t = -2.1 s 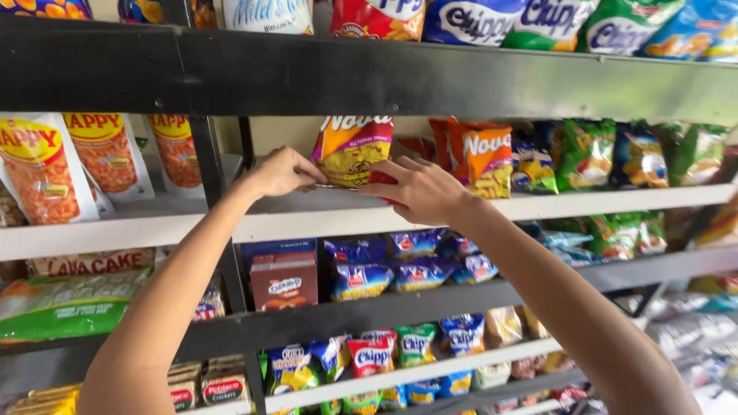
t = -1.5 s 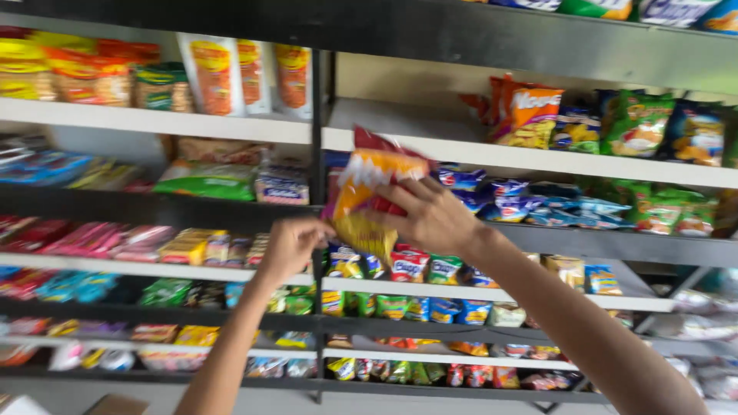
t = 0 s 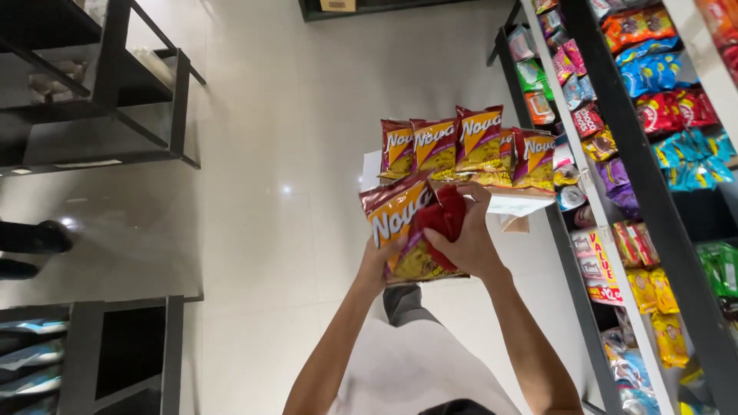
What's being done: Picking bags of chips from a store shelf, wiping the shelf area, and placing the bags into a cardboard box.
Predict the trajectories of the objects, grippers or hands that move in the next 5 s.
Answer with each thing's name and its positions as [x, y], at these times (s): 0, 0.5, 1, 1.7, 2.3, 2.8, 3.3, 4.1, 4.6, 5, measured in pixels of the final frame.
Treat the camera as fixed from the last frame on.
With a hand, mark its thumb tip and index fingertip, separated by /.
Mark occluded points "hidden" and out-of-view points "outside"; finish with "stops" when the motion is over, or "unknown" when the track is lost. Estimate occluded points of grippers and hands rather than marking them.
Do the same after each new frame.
maroon and yellow Nova chip bag: [404, 228] [423, 125] [439, 119] [420, 120] [408, 91] [417, 107] [422, 110] [410, 126] [396, 140] [391, 125]
red cloth: [443, 221] [454, 98] [426, 89] [476, 65] [493, 107] [499, 115] [456, 99] [424, 112] [449, 83] [401, 188]
left hand: [404, 238]/[402, 224] [429, 138]/[419, 123] [436, 137]/[429, 108] [415, 133]/[413, 118] [377, 91]/[390, 88] [389, 97]/[404, 101] [401, 88]/[427, 96] [386, 106]/[410, 107] [379, 109]/[405, 112] [368, 100]/[394, 102]
right hand: [428, 231]/[459, 189] [444, 114]/[464, 76] [415, 111]/[423, 73] [469, 82]/[481, 51] [483, 117]/[498, 99] [497, 115]/[509, 97] [435, 105]/[466, 76] [412, 122]/[425, 93] [436, 91]/[450, 66] [392, 207]/[392, 178]

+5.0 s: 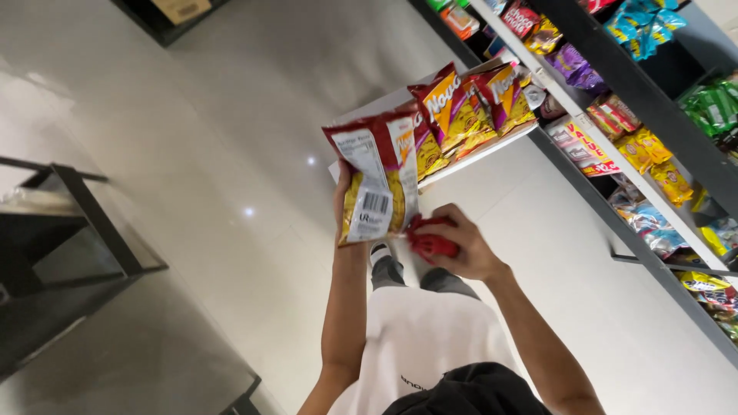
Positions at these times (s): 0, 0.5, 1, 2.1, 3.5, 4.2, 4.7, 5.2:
maroon and yellow Nova chip bag: [378, 175] [604, 309] outside outside hidden hidden hidden hidden
red cloth: [432, 239] [662, 305] outside outside hidden hidden outside outside
left hand: [340, 163]/[367, 150] [554, 251]/[584, 250] outside outside unknown
right hand: [434, 261]/[419, 235] [652, 309]/[664, 283] outside outside unknown

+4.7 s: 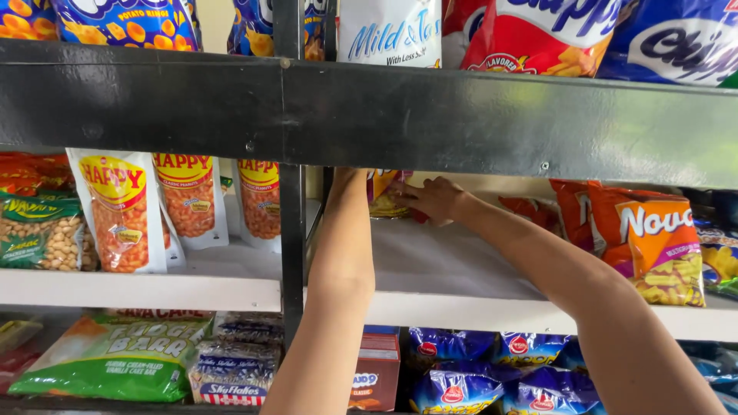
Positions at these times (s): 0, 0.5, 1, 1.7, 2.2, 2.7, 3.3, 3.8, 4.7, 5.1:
maroon and yellow Nova chip bag: [387, 190] [395, 194] [399, 201] [403, 204] [313, 208] hidden hidden hidden hidden hidden
red cloth: [419, 213] [424, 218] [426, 222] [419, 220] outside outside outside hidden hidden hidden
left hand: [392, 192]/[379, 148] [385, 180]/[379, 138] [380, 205]/[357, 210] [403, 175]/[394, 152] outside unknown
right hand: [429, 226]/[392, 198] [429, 227]/[396, 197] [431, 232]/[411, 208] [428, 229]/[415, 213] outside outside outside unknown

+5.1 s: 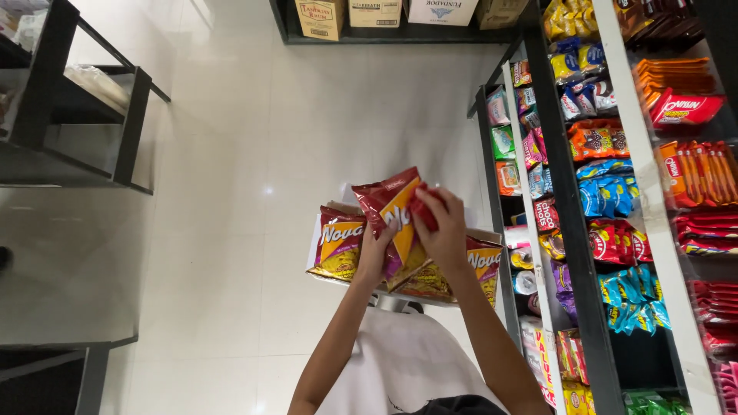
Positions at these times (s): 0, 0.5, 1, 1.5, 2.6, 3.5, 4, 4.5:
red cloth: [427, 207] [402, 200] [359, 236] [334, 283] outside outside outside outside
maroon and yellow Nova chip bag: [394, 226] [391, 231] [348, 238] [340, 330] outside outside outside outside
left hand: [392, 222]/[392, 209] [384, 218]/[389, 225] [330, 226]/[343, 223] [343, 330]/[321, 303] outside outside outside outside
right hand: [409, 222]/[415, 196] [388, 215]/[387, 193] [354, 250]/[343, 231] [333, 298]/[317, 286] outside outside outside outside

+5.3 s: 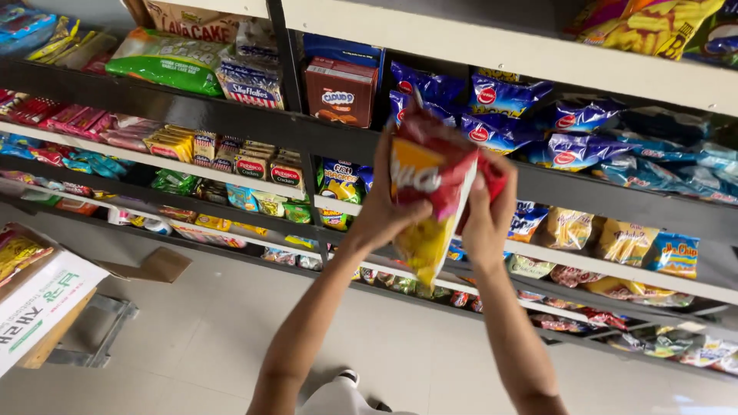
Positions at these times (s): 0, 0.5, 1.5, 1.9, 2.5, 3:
red cloth: [492, 179] outside outside outside [288, 78] [12, 296]
maroon and yellow Nova chip bag: [430, 194] outside outside outside outside hidden
left hand: [430, 210]/[391, 123] outside outside outside [166, 157]/[146, 107] outside
right hand: [478, 178]/[482, 156] outside outside outside [312, 108]/[262, 68] [30, 300]/outside

